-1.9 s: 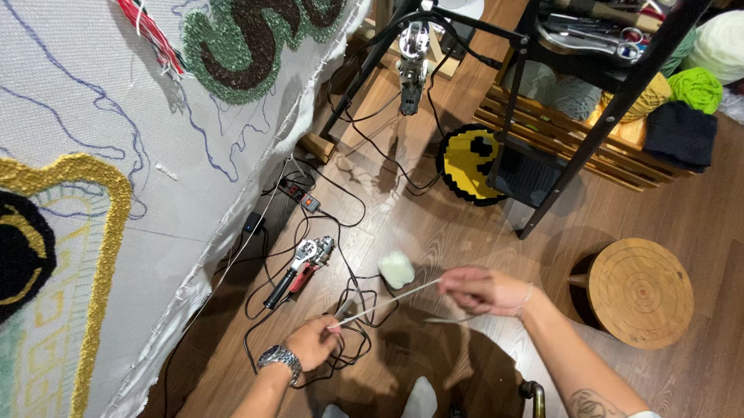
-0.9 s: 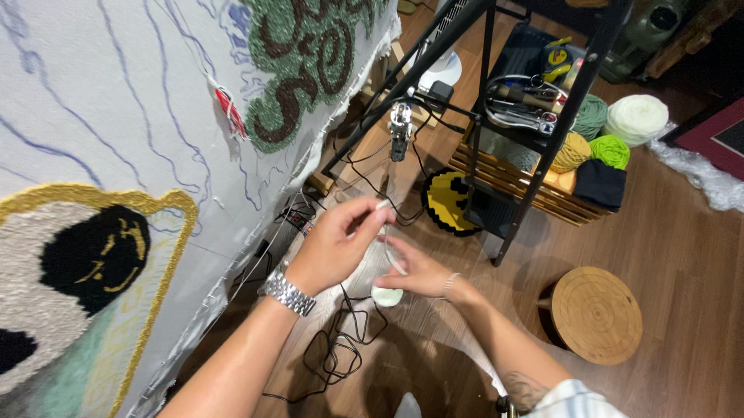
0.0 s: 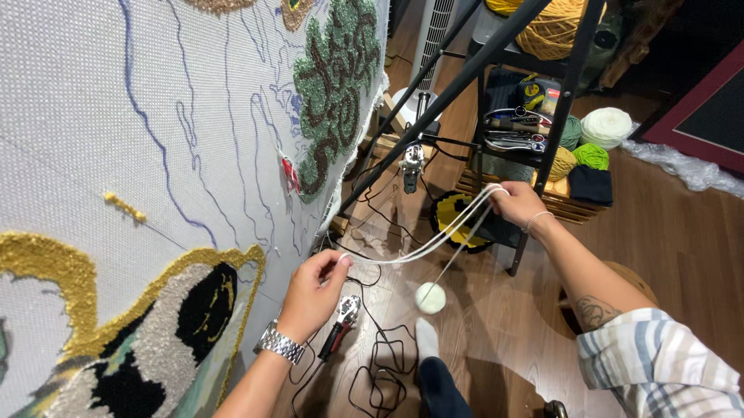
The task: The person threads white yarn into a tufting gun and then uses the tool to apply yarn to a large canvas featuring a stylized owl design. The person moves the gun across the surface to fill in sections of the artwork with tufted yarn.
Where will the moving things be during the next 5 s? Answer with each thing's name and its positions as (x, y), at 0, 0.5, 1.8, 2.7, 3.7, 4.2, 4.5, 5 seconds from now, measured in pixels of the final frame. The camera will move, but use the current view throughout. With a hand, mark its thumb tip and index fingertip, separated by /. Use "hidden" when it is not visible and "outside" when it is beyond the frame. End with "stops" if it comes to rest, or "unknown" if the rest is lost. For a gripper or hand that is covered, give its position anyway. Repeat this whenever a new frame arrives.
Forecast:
white yarn: (432, 244) (447, 226) (470, 274) (481, 227) (573, 264) (546, 349) outside outside
tufting gun with red handle: (342, 323) (342, 323) outside outside outside outside outside outside
left hand: (349, 262)/(348, 265) (366, 301)/(354, 272) outside unknown
right hand: (488, 186)/(489, 202) (470, 208)/(476, 211) (475, 247)/(483, 257) (489, 198)/(491, 198) (590, 207)/(561, 177) (541, 336)/(528, 323) (497, 417)/(481, 411) outside

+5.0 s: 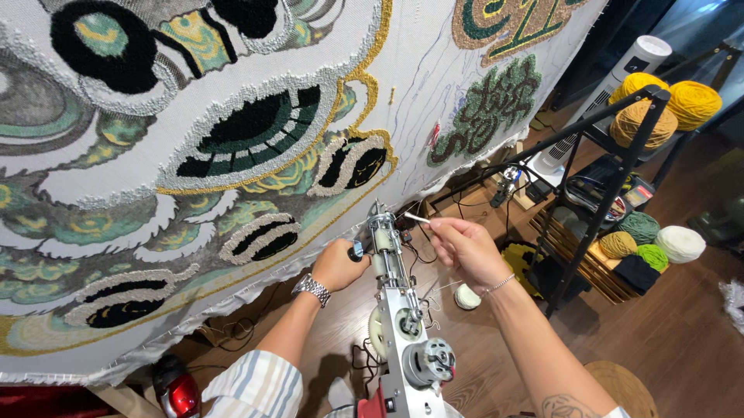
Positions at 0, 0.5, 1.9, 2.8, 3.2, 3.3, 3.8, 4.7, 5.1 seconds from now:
white yarn: (421, 221) (404, 234) (398, 240) (382, 217) (375, 222) (377, 224) (407, 236) (392, 222) (382, 232)
tufting gun with red handle: (401, 313) (399, 323) (400, 334) (392, 325) (376, 320) (380, 318) (396, 315) (373, 301) (341, 328)
left hand: (368, 259)/(356, 266) (352, 264)/(340, 268) (351, 271)/(339, 276) (355, 268)/(341, 271) (352, 265)/(349, 264) (355, 266)/(351, 264) (370, 249)/(364, 252) (384, 238)/(384, 240) (400, 273)/(396, 275)
right hand: (436, 223)/(426, 229) (410, 245)/(407, 244) (388, 242)/(392, 229) (383, 218)/(380, 212) (380, 204)/(379, 195) (382, 207)/(381, 198) (414, 229)/(409, 233) (400, 215)/(391, 239) (400, 215)/(388, 204)

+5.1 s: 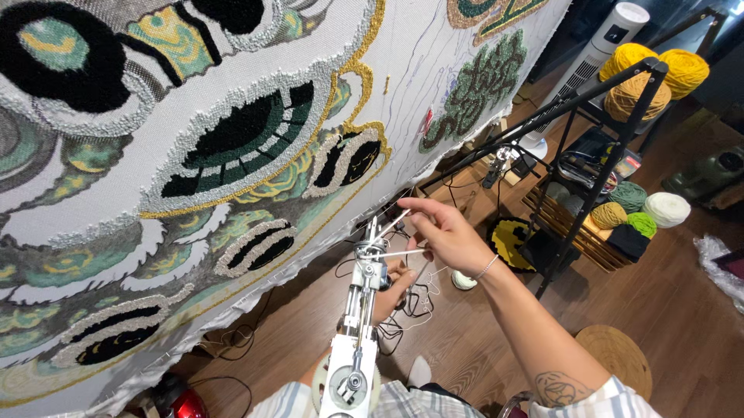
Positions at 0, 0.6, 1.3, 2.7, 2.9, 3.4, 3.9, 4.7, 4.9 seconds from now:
white yarn: (395, 238) (375, 256) (373, 252) (361, 221) (361, 216) (364, 181) (370, 171) (364, 201) (361, 205)
tufting gun with red handle: (358, 337) (332, 332) (336, 324) (345, 329) (342, 322) (360, 288) (363, 276) (353, 287) (353, 285)
left hand: (413, 274)/(408, 276) (387, 260)/(385, 236) (388, 257)/(392, 242) (379, 276)/(365, 279) (363, 271)/(359, 267) (366, 240)/(357, 228) (358, 217)/(358, 217) (333, 198)/(346, 193) (330, 194)/(347, 191)
right hand: (414, 219)/(399, 207) (396, 259)/(383, 236) (392, 255)/(386, 248) (362, 208)/(353, 209) (361, 205)/(351, 209) (374, 172)/(366, 180) (378, 150)/(373, 160) (355, 175)/(347, 176) (354, 181)/(347, 180)

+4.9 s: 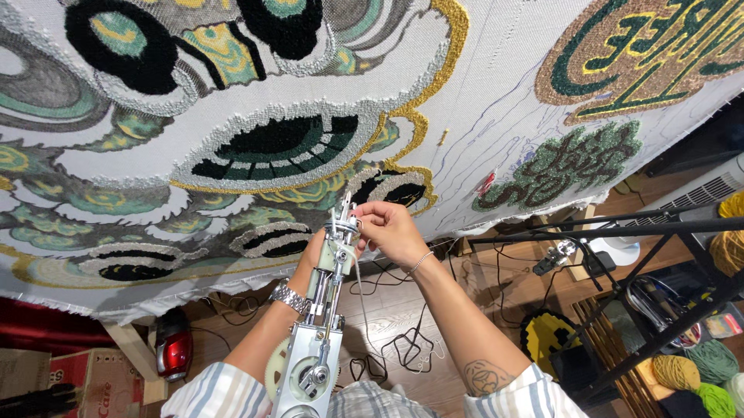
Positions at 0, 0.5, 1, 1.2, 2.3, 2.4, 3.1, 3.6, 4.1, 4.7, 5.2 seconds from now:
white yarn: (353, 250) (352, 237) (391, 231) (404, 213) (403, 225) (403, 228) (387, 262) (382, 264) (383, 267) (376, 256) (382, 273)
tufting gun with red handle: (320, 323) (318, 324) (348, 295) (364, 277) (360, 291) (356, 289) (339, 307) (335, 314) (335, 319) stops
yarn threader with red tassel: (486, 183) (486, 183) (486, 183) (486, 183) (438, 247) (433, 251) hidden hidden hidden hidden hidden
left hand: (337, 222)/(355, 225) (364, 245)/(363, 222) (401, 236)/(407, 234) (418, 222)/(424, 217) (422, 240)/(429, 234) (422, 243)/(427, 237) (412, 265)/(419, 259) (409, 270)/(420, 263) (410, 276)/(416, 272) stops
right hand: (356, 223)/(351, 218) (367, 226)/(362, 225) (472, 193)/(466, 194) (512, 164)/(510, 162) (405, 188)/(400, 188) (401, 192)/(396, 191) (380, 203)/(378, 202) (380, 200)/(377, 190) (373, 217)/(369, 210) (372, 236)/(360, 221) (389, 223)/(385, 211)

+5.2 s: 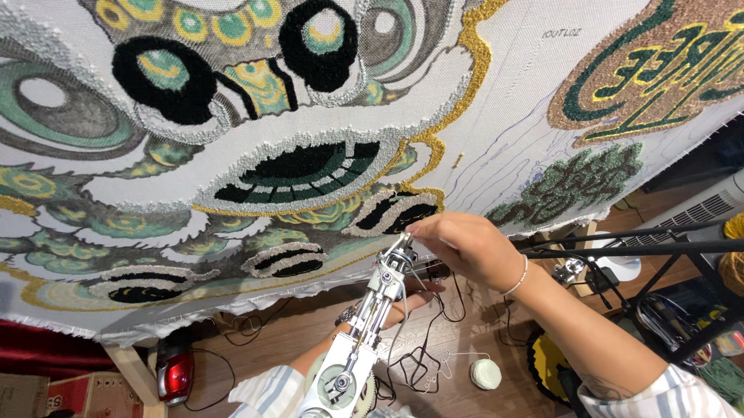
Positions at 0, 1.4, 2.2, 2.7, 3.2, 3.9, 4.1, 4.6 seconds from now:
white yarn: (402, 290) (404, 282) (379, 252) (406, 207) (403, 234) (356, 246) (343, 239) (347, 235)
tufting gun with red handle: (358, 339) (354, 334) (333, 316) (313, 310) (325, 307) (311, 305) (305, 293) (316, 265)
yarn threader with red tassel: hidden hidden (438, 258) (512, 259) (439, 309) (431, 273) (490, 225) (481, 179)
left hand: (430, 299)/(439, 291) (435, 293)/(444, 287) (424, 273)/(436, 254) (408, 258)/(420, 231) (414, 248)/(421, 231) (402, 243)/(399, 253) (389, 233)/(379, 234) (385, 218)/(374, 236)
right hand: (421, 245)/(418, 234) (419, 226)/(403, 223) (431, 225)/(424, 221) (497, 236)/(493, 236) (445, 254)/(438, 255) (486, 209)/(481, 208) (521, 170)/(522, 168) (523, 136)/(526, 137)

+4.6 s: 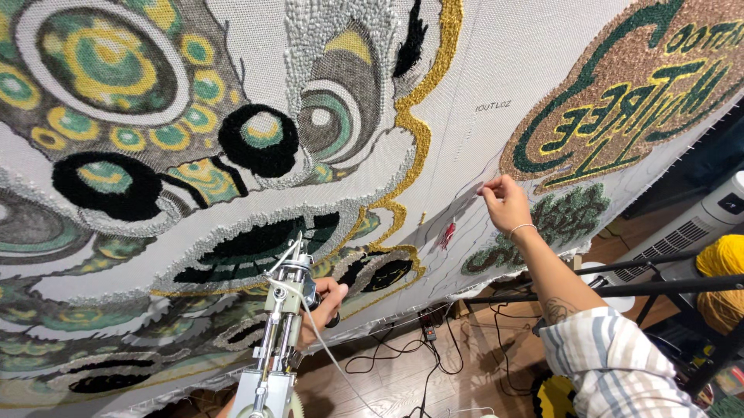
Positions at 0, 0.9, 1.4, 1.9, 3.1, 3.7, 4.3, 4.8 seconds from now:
white yarn: (307, 311) (369, 273) (437, 265) (461, 264) (520, 258) (533, 291) (475, 366) (477, 357)
tufting gun with red handle: (274, 348) (362, 343) (389, 310) (359, 288) (395, 276) (413, 280) (406, 271) (401, 267)
left hand: (346, 290)/(336, 309) (339, 289)/(329, 277) (337, 315)/(325, 317) (326, 317)/(318, 313) (345, 301)/(337, 302) (357, 298)/(350, 294) (351, 299)/(344, 295) (346, 295)/(340, 304)
right hand: (484, 188)/(487, 189) (392, 282)/(389, 289) (527, 280)/(520, 283) (552, 281)/(546, 282) (632, 285)/(629, 286) (622, 292)/(615, 291) (527, 407)/(524, 412) (530, 406)/(530, 410)

